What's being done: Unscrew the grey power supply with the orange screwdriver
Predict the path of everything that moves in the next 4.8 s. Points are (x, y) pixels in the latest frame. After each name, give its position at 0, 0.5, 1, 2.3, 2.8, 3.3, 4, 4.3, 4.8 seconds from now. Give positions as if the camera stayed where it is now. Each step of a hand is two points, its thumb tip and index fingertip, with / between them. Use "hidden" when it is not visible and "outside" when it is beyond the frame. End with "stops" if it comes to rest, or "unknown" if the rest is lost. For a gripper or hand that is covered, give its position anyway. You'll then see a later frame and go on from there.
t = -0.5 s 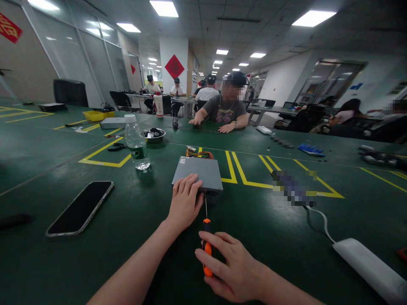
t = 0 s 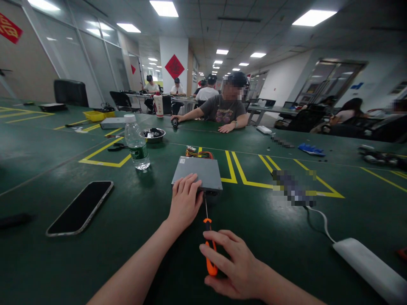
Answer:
orange and black screwdriver: (209, 230) (208, 230) (207, 230) (225, 230) (221, 231) (219, 231) stops
right hand: (210, 279)/(202, 251) (210, 279)/(203, 250) (208, 279)/(200, 251) (228, 273)/(220, 252) (219, 281)/(220, 252) (215, 279)/(213, 253) (219, 276)/(211, 254) (218, 283)/(214, 254) (215, 278)/(208, 256)

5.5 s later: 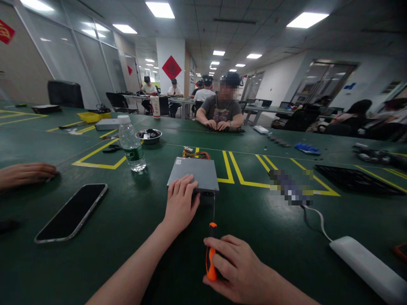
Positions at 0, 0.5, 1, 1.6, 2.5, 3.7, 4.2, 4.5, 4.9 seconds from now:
orange and black screwdriver: (213, 234) (213, 234) (213, 235) (215, 235) (215, 234) (209, 233) (203, 233) stops
right hand: (210, 279)/(207, 261) (208, 283)/(204, 260) (207, 281)/(201, 259) (214, 283)/(207, 259) (213, 279)/(208, 259) (214, 279)/(211, 257) (200, 280)/(199, 260) (196, 283)/(191, 258) (196, 282)/(197, 264)

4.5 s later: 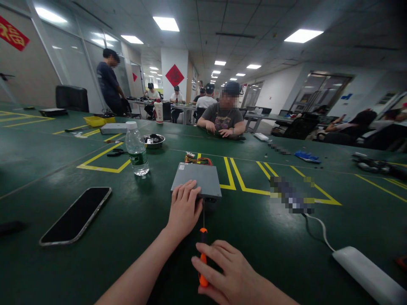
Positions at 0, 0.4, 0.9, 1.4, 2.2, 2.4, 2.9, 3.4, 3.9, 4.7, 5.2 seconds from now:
orange and black screwdriver: (203, 240) (205, 240) (207, 240) (205, 239) (208, 240) (206, 240) (204, 240) (208, 240) (211, 239) (212, 241) (218, 239)
right hand: (200, 290)/(195, 264) (200, 289)/(201, 270) (207, 288)/(200, 265) (205, 291)/(200, 267) (207, 287)/(204, 266) (206, 285)/(198, 267) (206, 285)/(199, 268) (209, 285)/(205, 271) (212, 283)/(211, 269) (215, 265)/(210, 257) (215, 250)/(218, 242)

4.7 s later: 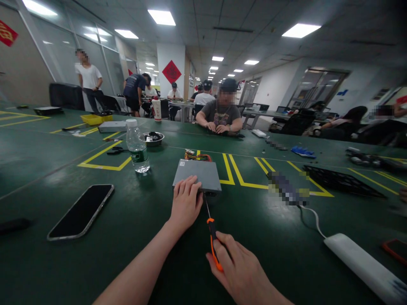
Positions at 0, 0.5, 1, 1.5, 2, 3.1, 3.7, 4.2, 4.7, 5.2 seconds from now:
orange and black screwdriver: (213, 230) (219, 229) (211, 232) (208, 232) (210, 232) (228, 232) (229, 227) (230, 228) (225, 230) (230, 229)
right hand: (216, 252)/(211, 245) (216, 239)/(218, 232) (210, 233)/(209, 237) (206, 227)/(204, 232) (210, 227)/(203, 231) (228, 247)/(228, 226) (230, 250)/(225, 229) (228, 253)/(225, 232) (224, 246)/(225, 231) (230, 250)/(230, 230)

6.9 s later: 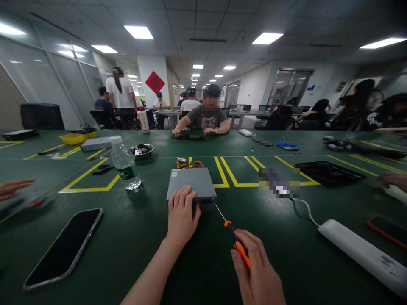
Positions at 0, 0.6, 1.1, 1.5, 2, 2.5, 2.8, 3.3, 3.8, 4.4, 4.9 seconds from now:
orange and black screwdriver: (232, 232) (231, 235) (225, 239) (219, 233) (222, 230) (211, 237) (215, 237) (214, 231) (207, 238) stops
right hand: (234, 253)/(234, 234) (233, 254)/(234, 237) (231, 256)/(230, 241) (224, 249)/(223, 235) (226, 246)/(227, 232) (214, 260)/(207, 242) (218, 257)/(215, 240) (219, 259)/(210, 242) (209, 287)/(201, 270) (213, 282)/(201, 270) (213, 286)/(205, 268)

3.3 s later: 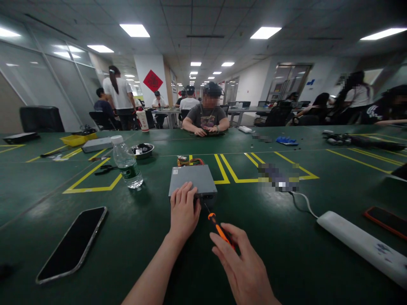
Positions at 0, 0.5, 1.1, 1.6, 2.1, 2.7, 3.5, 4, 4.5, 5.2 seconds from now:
orange and black screwdriver: (216, 225) (208, 231) (209, 231) (208, 232) (208, 233) (210, 233) (215, 232) (214, 230) (214, 229) (211, 233)
left hand: (197, 200)/(198, 190) (197, 200)/(198, 190) (196, 200)/(198, 190) (197, 200)/(198, 190) (198, 199)/(198, 190) (196, 197)/(195, 191) (185, 197)/(187, 195) (194, 200)/(195, 198) (194, 200)/(197, 192) (196, 199)/(195, 192)
right hand: (221, 250)/(211, 235) (211, 275)/(204, 261) (215, 271)/(204, 261) (215, 274)/(207, 258) (213, 278)/(202, 258) (216, 277)/(208, 260) (220, 278)/(219, 253) (220, 270)/(213, 252) (223, 269)/(213, 252) (215, 287)/(212, 254)

